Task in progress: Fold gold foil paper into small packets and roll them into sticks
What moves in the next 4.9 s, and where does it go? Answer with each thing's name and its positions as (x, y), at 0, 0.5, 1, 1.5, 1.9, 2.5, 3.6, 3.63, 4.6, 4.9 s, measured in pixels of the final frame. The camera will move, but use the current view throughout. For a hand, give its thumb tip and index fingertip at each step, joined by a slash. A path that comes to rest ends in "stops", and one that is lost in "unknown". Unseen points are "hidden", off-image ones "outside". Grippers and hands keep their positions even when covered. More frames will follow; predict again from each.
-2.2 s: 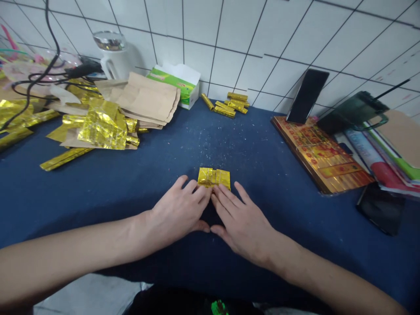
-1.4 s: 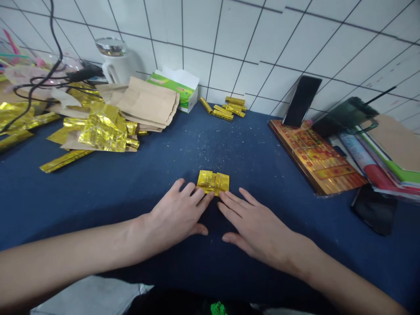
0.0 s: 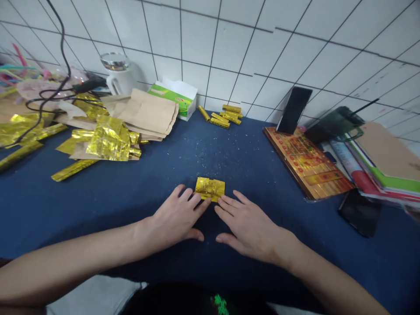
folded gold foil paper: (210, 189) (218, 188) (219, 187) (219, 188) (218, 189) (217, 193) (215, 186) (214, 186) (212, 184) (216, 183)
left hand: (203, 237)/(210, 199) (208, 225)/(209, 190) (208, 227)/(211, 189) (204, 222)/(211, 186) (202, 228)/(211, 186) (202, 216)/(211, 186) (199, 198)/(203, 197) (199, 198)/(203, 197) (208, 201)/(211, 200) (217, 210)/(224, 204)
right hand: (216, 236)/(214, 209) (210, 248)/(209, 217) (208, 254)/(208, 218) (207, 257)/(204, 218) (205, 255)/(203, 218) (202, 267)/(198, 219) (222, 203)/(216, 203) (222, 203)/(217, 203) (228, 193)/(221, 194) (227, 188)/(222, 180)

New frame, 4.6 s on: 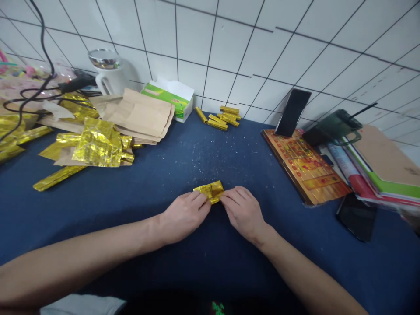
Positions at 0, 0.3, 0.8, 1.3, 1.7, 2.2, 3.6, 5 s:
left hand: (205, 210)/(208, 208) (215, 220)/(222, 213) (211, 208)/(215, 200) (205, 244)/(223, 199) (205, 245)/(221, 200) (203, 245)/(221, 202) (198, 247)/(223, 209) (207, 229)/(206, 213)
right hand: (226, 201)/(218, 201) (225, 195)/(219, 186) (220, 199)/(216, 188) (220, 200)/(221, 174) (222, 233)/(221, 192) (221, 219)/(219, 193) (222, 206)/(223, 182) (227, 211)/(223, 207)

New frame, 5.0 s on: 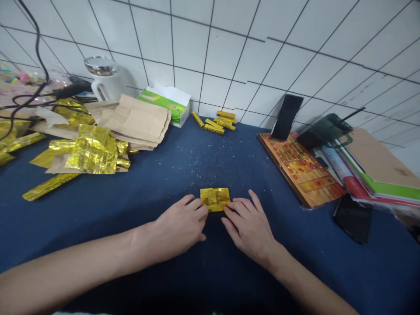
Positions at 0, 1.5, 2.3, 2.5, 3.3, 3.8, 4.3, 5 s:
left hand: (206, 237)/(205, 219) (199, 211)/(208, 206) (202, 196)/(208, 199) (201, 196)/(206, 198) (200, 194)/(202, 196) (200, 196)/(197, 195) (200, 195)/(200, 197) (203, 198)/(208, 202)
right hand: (226, 217)/(222, 213) (223, 214)/(214, 210) (223, 204)/(217, 204) (225, 200)/(218, 199) (222, 196)/(218, 200) (221, 197)/(218, 199) (225, 200)/(219, 195) (225, 207)/(218, 202)

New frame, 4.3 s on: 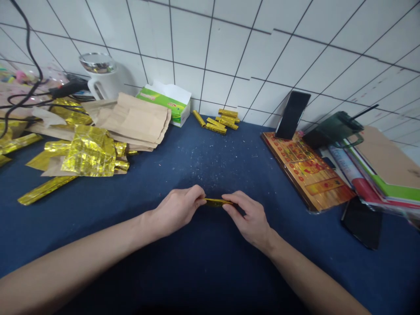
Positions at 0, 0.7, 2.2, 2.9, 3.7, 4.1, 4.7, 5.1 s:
folded gold foil paper: (215, 202) (216, 207) (211, 206) (213, 220) (212, 211) (210, 210) (211, 207) (220, 206)
left hand: (202, 199)/(201, 201) (204, 203)/(210, 207) (205, 193)/(206, 202) (207, 203)/(207, 213) (204, 199)/(205, 207) (202, 194)/(202, 203) (204, 188)/(202, 197) (216, 219)/(207, 221)
right hand: (227, 204)/(222, 199) (228, 212)/(220, 207) (221, 211)/(214, 215) (211, 217)/(218, 232) (210, 225)/(212, 238) (212, 222)/(213, 236) (213, 221)/(221, 236) (233, 197)/(236, 213)

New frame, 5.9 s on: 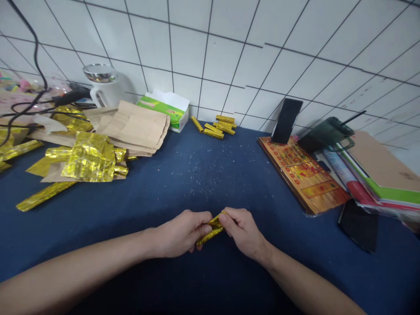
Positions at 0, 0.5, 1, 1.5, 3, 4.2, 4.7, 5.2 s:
folded gold foil paper: (212, 228) (211, 228) (205, 217) (205, 205) (207, 177) (210, 185) (214, 193) (207, 185)
left hand: (213, 227)/(206, 238) (210, 226)/(202, 237) (203, 205)/(198, 211) (223, 222)/(217, 221) (205, 166)/(201, 172) (203, 174)/(203, 178) (210, 181)/(208, 187) (204, 173)/(200, 178)
right hand: (219, 214)/(232, 232) (220, 212)/(230, 230) (213, 222)/(228, 235) (218, 214)/(222, 230) (216, 185)/(219, 196) (220, 184)/(220, 196) (209, 201)/(214, 213) (214, 192)/(215, 206)

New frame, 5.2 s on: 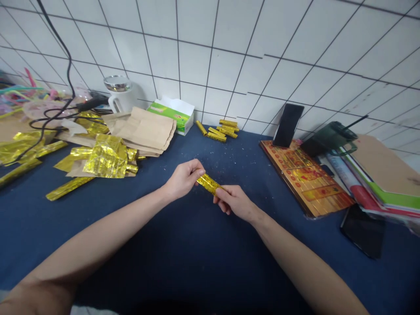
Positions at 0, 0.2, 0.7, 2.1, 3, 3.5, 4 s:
folded gold foil paper: (209, 184) (209, 184) (208, 187) (218, 198) (210, 194) (208, 195) (210, 190)
left hand: (206, 172)/(202, 177) (207, 172)/(202, 177) (208, 174)/(203, 179) (207, 196)/(206, 201) (207, 190)/(203, 193) (208, 190)/(204, 194) (206, 182)/(203, 188)
right hand: (215, 190)/(216, 204) (215, 190)/(217, 205) (216, 192)/(221, 203) (210, 202)/(215, 212) (215, 195)/(218, 207) (215, 196)/(220, 208) (217, 193)/(222, 205)

